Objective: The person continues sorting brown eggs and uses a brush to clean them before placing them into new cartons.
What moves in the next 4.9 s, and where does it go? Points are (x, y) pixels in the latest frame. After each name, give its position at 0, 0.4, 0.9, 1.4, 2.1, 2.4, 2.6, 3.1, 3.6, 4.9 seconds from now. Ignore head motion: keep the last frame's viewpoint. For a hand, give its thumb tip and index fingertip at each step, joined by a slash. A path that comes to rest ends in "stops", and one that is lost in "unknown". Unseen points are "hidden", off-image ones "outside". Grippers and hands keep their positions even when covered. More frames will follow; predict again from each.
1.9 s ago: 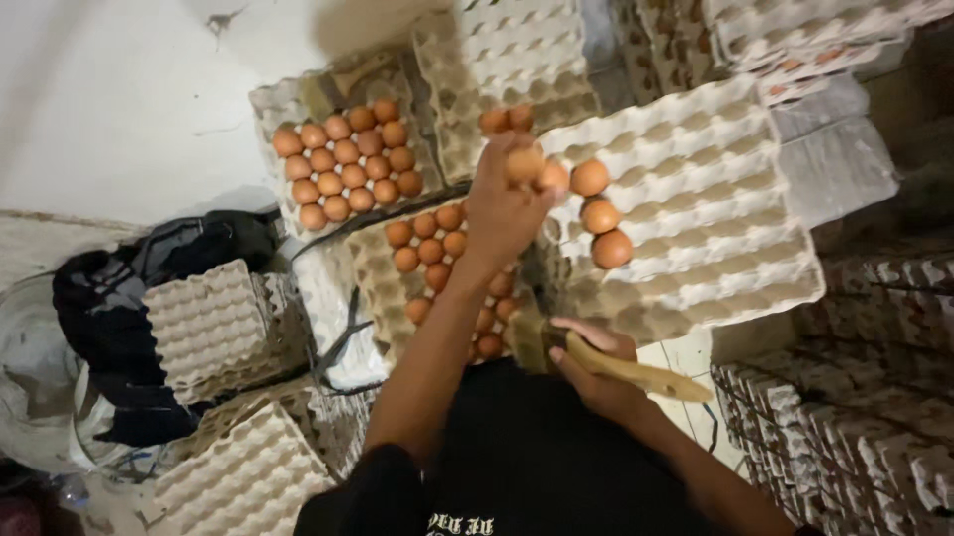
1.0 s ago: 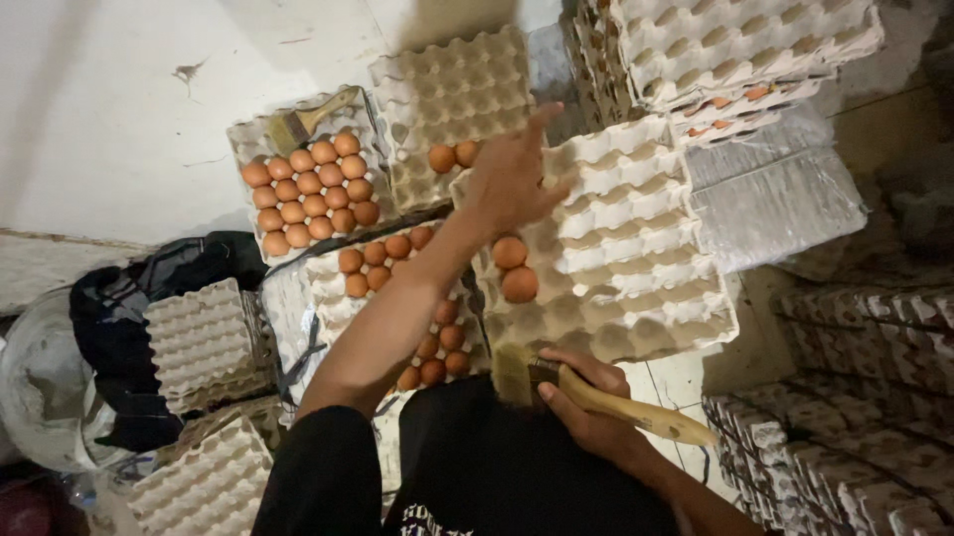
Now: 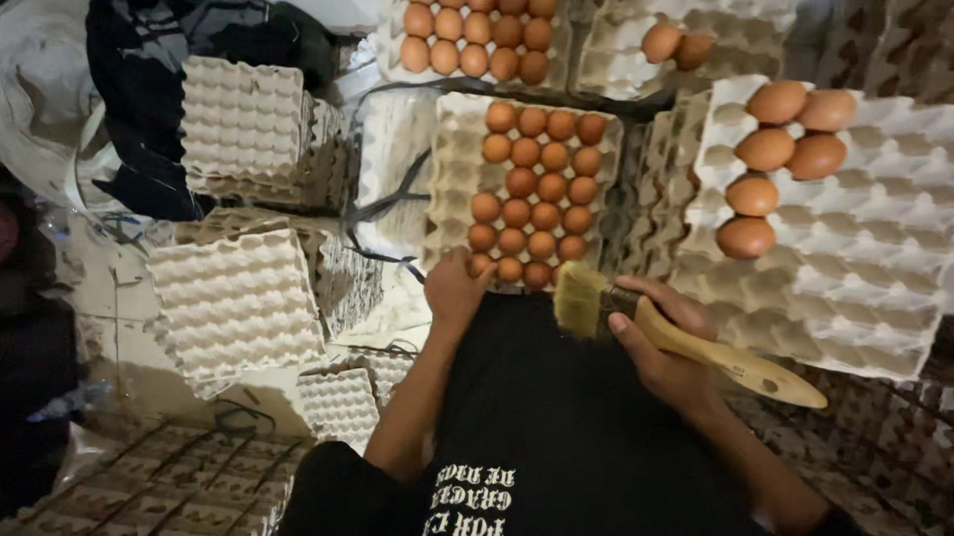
wooden-handled brush: (666, 331) (635, 319) (639, 319) (650, 322) (849, 382) (894, 390) (912, 386) (937, 397) (895, 397) (583, 188)
brown egg: (480, 265) (470, 266) hidden hidden (730, 276) (739, 278) (745, 279) (760, 281) (774, 283) (774, 283)
brown egg: (481, 237) (481, 237) (483, 235) (476, 198) (714, 263) (729, 259) (739, 256) (764, 248) (787, 241) (787, 241)
brown egg: (486, 207) (486, 207) (486, 207) (489, 205) (709, 240) (752, 261) (797, 271) (760, 274) (729, 276) (729, 276)
brown egg: (502, 116) (502, 116) (502, 116) (502, 116) (502, 116) (502, 116) (502, 116) (502, 116) hidden (490, 189)
brown egg: (496, 147) (496, 147) (496, 147) (496, 147) (496, 147) (496, 147) (496, 147) (496, 147) hidden (470, 222)
left hand: (498, 276)/(470, 268) (460, 261)/(475, 256) (496, 249)/(478, 233) (498, 215)/(474, 192) (736, 303)/(730, 254) (760, 311)/(773, 287) (793, 311)/(838, 286) (850, 321)/(858, 262) (583, 129)/(583, 119) (490, 194)/(497, 168)
right hand: (618, 319)/(627, 286) (588, 308)/(600, 279) (590, 309)/(601, 279) (604, 308)/(614, 283) (805, 347)/(830, 331) (847, 352)/(878, 338) (868, 348)/(897, 333) (892, 360)/(919, 345) (864, 361)/(880, 343) (552, 179)/(557, 141)

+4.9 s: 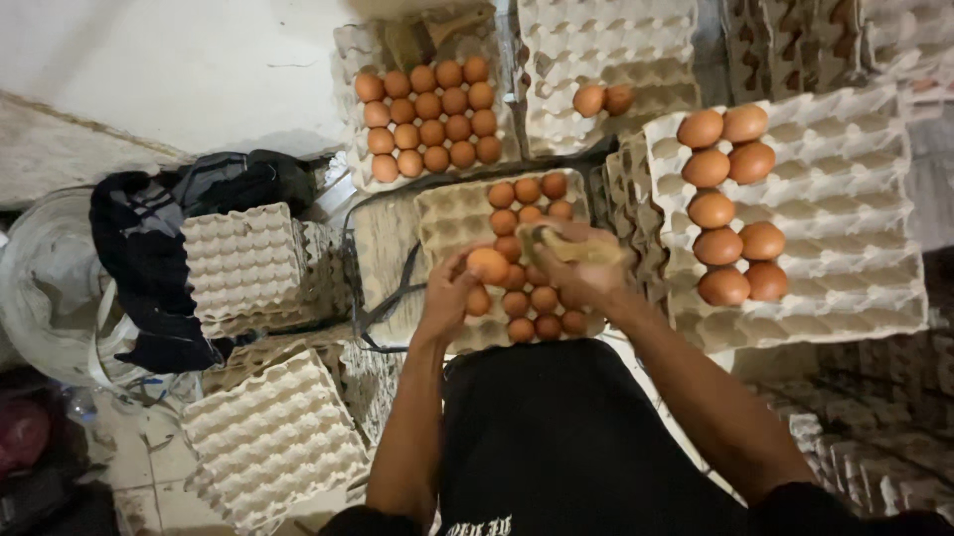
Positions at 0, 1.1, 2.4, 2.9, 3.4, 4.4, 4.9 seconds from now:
wooden-handled brush: (571, 249) (607, 298) (752, 377) (908, 406) outside (592, 334) (629, 317)
brown egg: (486, 265) hidden (722, 205) (756, 200) stops
brown egg: (477, 299) hidden (763, 222) (790, 275) (775, 314) stops
brown egg: (516, 304) (517, 300) hidden hidden (711, 295) (729, 324) (729, 324)
left hand: (488, 270)/(487, 245) (535, 310)/(496, 287) (769, 244)/(757, 181) (807, 299)/(809, 258) (796, 379)/(786, 332) (503, 321)/(523, 317) (508, 290)/(499, 282)
right hand: (541, 249)/(535, 216) (571, 300)/(571, 283) (701, 361)/(712, 331) (868, 380)/(896, 362) outside (569, 331)/(574, 320) (593, 304)/(600, 286)

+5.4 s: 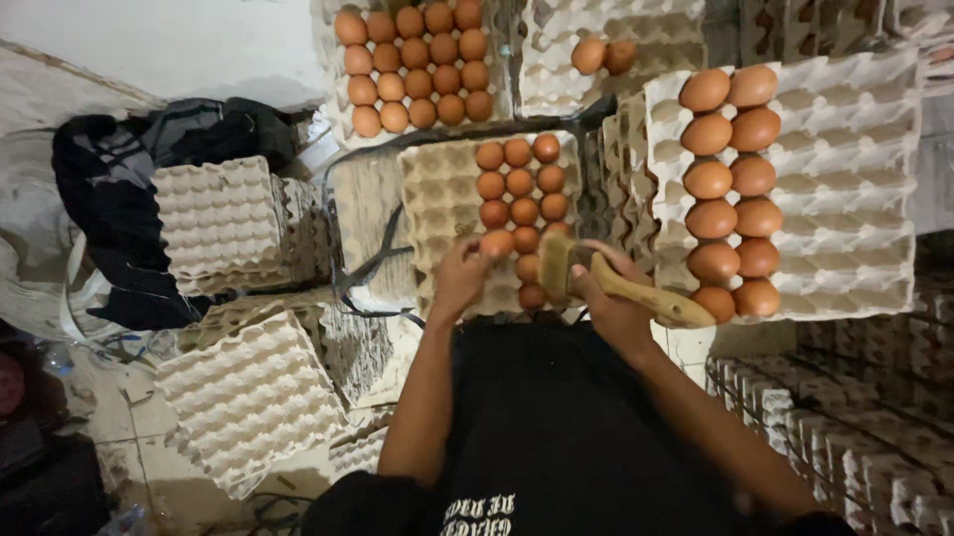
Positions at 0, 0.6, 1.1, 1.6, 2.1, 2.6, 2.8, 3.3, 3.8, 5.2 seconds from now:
wooden-handled brush: (614, 281) (576, 256) (627, 295) (642, 269) (550, 307) (626, 281) (663, 325) (789, 400) (836, 399) (865, 380)
brown egg: (496, 243) (485, 270) (464, 201) (457, 206) (450, 247) (478, 223) (518, 206) (854, 172) hidden (799, 124)
brown egg: (493, 213) (493, 213) (494, 208) (499, 216) (488, 246) (522, 249) (564, 243) (865, 193) (800, 173) (800, 173)
brown egg: hidden (473, 312) (471, 306) (468, 301) (467, 296) (484, 268) (519, 246) (839, 215) hidden (826, 228)
left hand: (498, 257)/(486, 250) (484, 285)/(494, 265) (486, 217)/(456, 194) (492, 222)/(451, 199) (467, 255)/(446, 235) (510, 269)/(464, 217) (556, 258)/(512, 195) (819, 235)/(890, 200) (786, 190)/(789, 160) (835, 197)/(863, 213)
right hand: (576, 272)/(582, 252) (551, 295)/(547, 271) (586, 285)/(592, 259) (593, 261)/(606, 246) (510, 309)/(511, 293) (572, 261)/(582, 262) (619, 320)/(620, 298) (742, 379)/(746, 350) (790, 380)/(793, 351) (820, 364)/(822, 331)

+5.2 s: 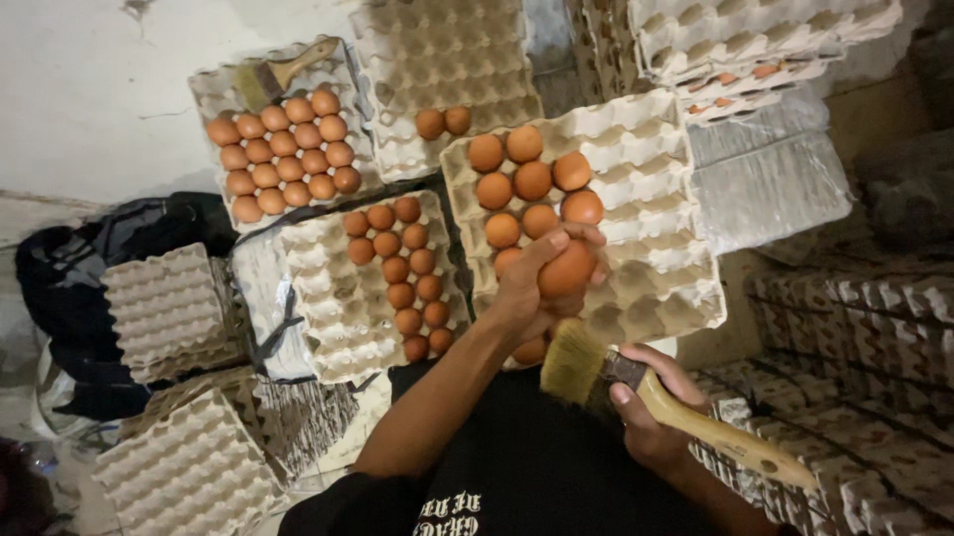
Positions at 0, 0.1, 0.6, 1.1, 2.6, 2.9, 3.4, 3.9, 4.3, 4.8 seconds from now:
wooden-handled brush: (663, 405) (662, 405) (613, 377) (463, 346) (429, 366) (449, 383) (378, 276) (367, 307) (393, 313) (463, 363)
brown egg: (565, 271) (551, 264) (444, 261) (314, 251) (223, 106) stops
brown egg: (361, 250) (361, 250) (361, 250) (361, 250) (361, 250) (374, 250) (335, 291) (350, 302) (361, 309) (356, 215)
brown egg: (356, 223) (356, 223) (356, 223) (356, 223) hidden hidden (327, 329) (343, 340) (355, 348) (358, 335)
left hand: (566, 243)/(599, 252) (564, 257)/(579, 254) (426, 241)/(466, 252) (317, 254)/(325, 235) (316, 227)/(341, 225) (379, 269)/(371, 251) (322, 306)/(335, 277) (357, 351)/(347, 309) (336, 303)/(359, 306) (373, 216)/(348, 198)
right hand: (620, 393)/(629, 359) (621, 394)/(629, 359) (567, 371)/(574, 333) (428, 343)/(438, 311) (398, 361)/(411, 334) (413, 376)/(423, 346) (355, 302)/(337, 275) (365, 319)/(348, 298) (342, 351)/(338, 328) (425, 360)/(426, 330)

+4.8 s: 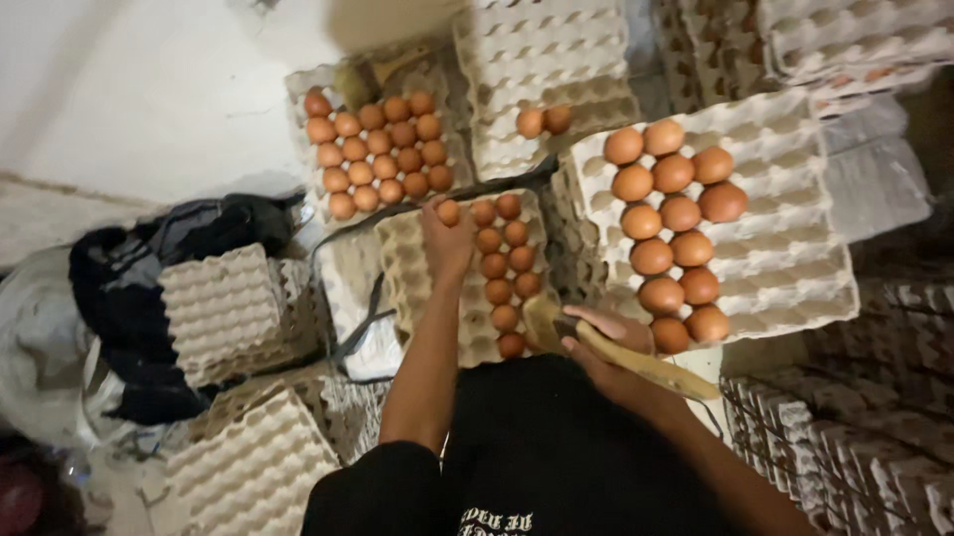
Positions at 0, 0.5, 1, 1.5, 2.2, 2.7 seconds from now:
wooden-handled brush: (608, 348) (629, 336) (526, 319) (603, 290) (804, 400) (888, 412)
brown egg: (447, 213) (446, 223) (440, 279) (461, 270) (747, 210) (744, 231)
brown egg: (472, 327) (472, 315) (471, 303) (477, 314) hidden hidden
brown egg: (481, 211) (481, 219) (472, 258) (503, 273) hidden hidden
left hand: (467, 213)/(440, 196) (476, 216)/(440, 212) (464, 273)/(434, 274) (492, 288)/(454, 262) (746, 254)/(774, 213) (785, 309)/(771, 261)
right hand: (565, 347)/(567, 318) (580, 319)/(585, 295) (522, 336)/(515, 295) (555, 300)/(558, 274) (760, 379)/(765, 353) (851, 391)/(870, 365)

